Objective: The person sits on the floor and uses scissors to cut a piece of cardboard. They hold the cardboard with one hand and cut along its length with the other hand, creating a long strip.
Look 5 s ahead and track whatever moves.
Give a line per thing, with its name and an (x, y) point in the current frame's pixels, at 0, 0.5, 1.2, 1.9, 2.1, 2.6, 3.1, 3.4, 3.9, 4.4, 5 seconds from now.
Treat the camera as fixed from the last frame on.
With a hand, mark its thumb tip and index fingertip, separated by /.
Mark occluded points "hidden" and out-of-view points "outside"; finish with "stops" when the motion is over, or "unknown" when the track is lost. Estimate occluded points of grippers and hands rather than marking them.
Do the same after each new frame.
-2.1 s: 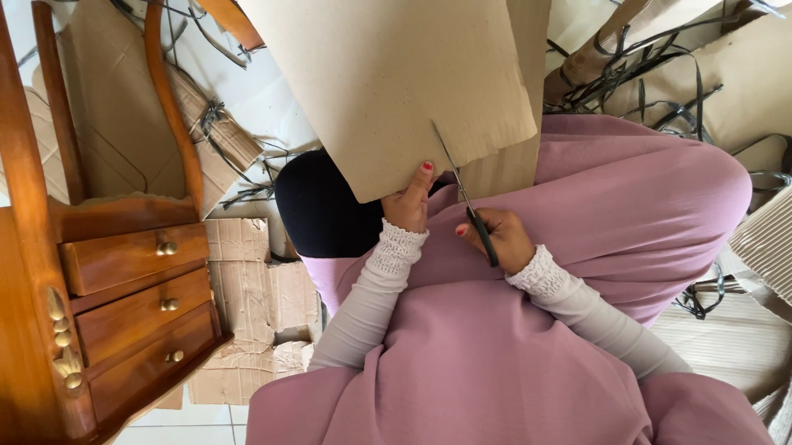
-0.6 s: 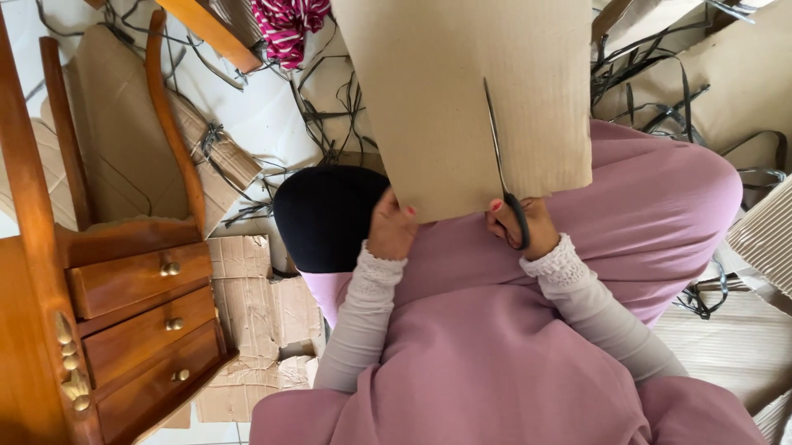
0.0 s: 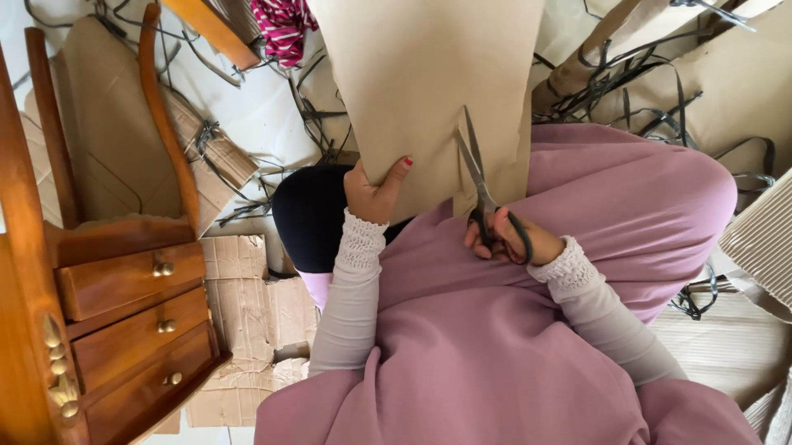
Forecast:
black-handled scissors: (483, 192) (495, 188) (486, 178) (486, 174) (486, 180) (484, 176) (499, 167) (486, 162) (482, 142) (473, 127) (485, 99)
brown cardboard piece: (427, 93) (394, 106) (426, 109) (413, 107) (419, 106) (407, 113) (411, 115) (398, 110) (395, 107) (390, 107) (417, 124)
left hand: (409, 159)/(395, 152) (407, 168)/(399, 161) (414, 165)/(404, 156) (407, 158)/(399, 145) (408, 162)/(400, 149) (421, 188)/(414, 176) (428, 199)/(422, 188) (423, 196)/(416, 184) (419, 195)/(417, 187) (418, 195)/(415, 192) (432, 212)/(428, 210)
right hand: (497, 206)/(468, 242) (526, 177)/(499, 241) (497, 185)/(491, 233) (493, 185)/(495, 227) (483, 194)/(497, 232) (490, 186)/(490, 228) (519, 176)/(496, 225) (483, 173)/(496, 222) (485, 154)/(487, 202) (477, 140)/(483, 191) (482, 116)/(499, 166)

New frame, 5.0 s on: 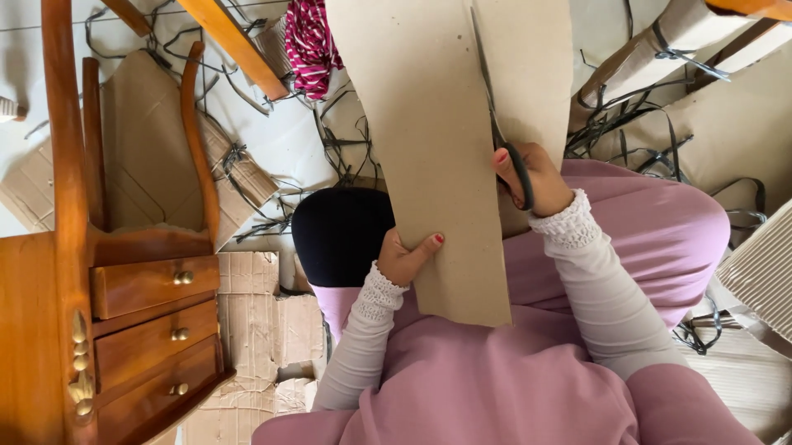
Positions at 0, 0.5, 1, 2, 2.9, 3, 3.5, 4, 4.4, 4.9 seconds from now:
black-handled scissors: (496, 127) (509, 113) (504, 84) (515, 137) (512, 113) (515, 106) stops
brown cardboard piece: (433, 148) (443, 156) (441, 159) (386, 145) (397, 154) (395, 155) (459, 179) (524, 161) (508, 161) (525, 155)
bunch of black plastic strings: hidden hidden hidden hidden hidden hidden hidden (715, 100) (715, 100) (620, 118)
left hand: (445, 229)/(440, 227) (450, 240)/(445, 238) (446, 246)/(441, 245) (412, 203)/(404, 201) (420, 192)/(408, 186) (419, 192)/(406, 186) (458, 222)/(448, 217) (529, 207)/(517, 202) (523, 206)/(510, 194) (537, 189)/(526, 190)
right hand: (492, 143)/(508, 189) (506, 121)/(515, 175) (502, 85)/(504, 140) (523, 162)/(537, 162) (488, 165)/(507, 133) (503, 153)/(515, 124) (520, 177)/(528, 164) (623, 160)/(633, 146) (583, 105)/(631, 104) (532, 132)/(547, 121)

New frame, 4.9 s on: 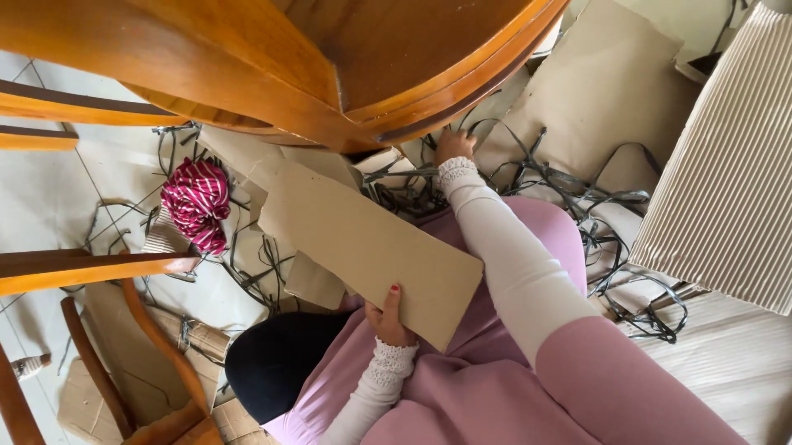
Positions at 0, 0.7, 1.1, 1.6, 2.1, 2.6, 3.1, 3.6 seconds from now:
brown cardboard piece: (369, 250) (351, 279) (329, 304) (330, 304) (356, 272) (361, 262) (351, 275) (258, 310)
bunch of black plastic strings: (468, 142) (463, 201) (386, 370) (419, 312) (434, 187) (435, 178) (401, 318) outside
left hand: (392, 276)/(386, 279) (370, 308)/(364, 306) (355, 328)/(348, 323) (357, 339)/(348, 317) (377, 305)/(371, 292) (382, 291)/(375, 283) (379, 308)/(372, 300) (318, 368)/(309, 355)
right hand: (437, 153)/(446, 135) (490, 145)/(489, 137) (427, 274)/(427, 273) (488, 191)/(478, 172) (460, 157)/(456, 138) (459, 153)/(463, 156) (444, 213)/(442, 220) (343, 318)/(356, 322)

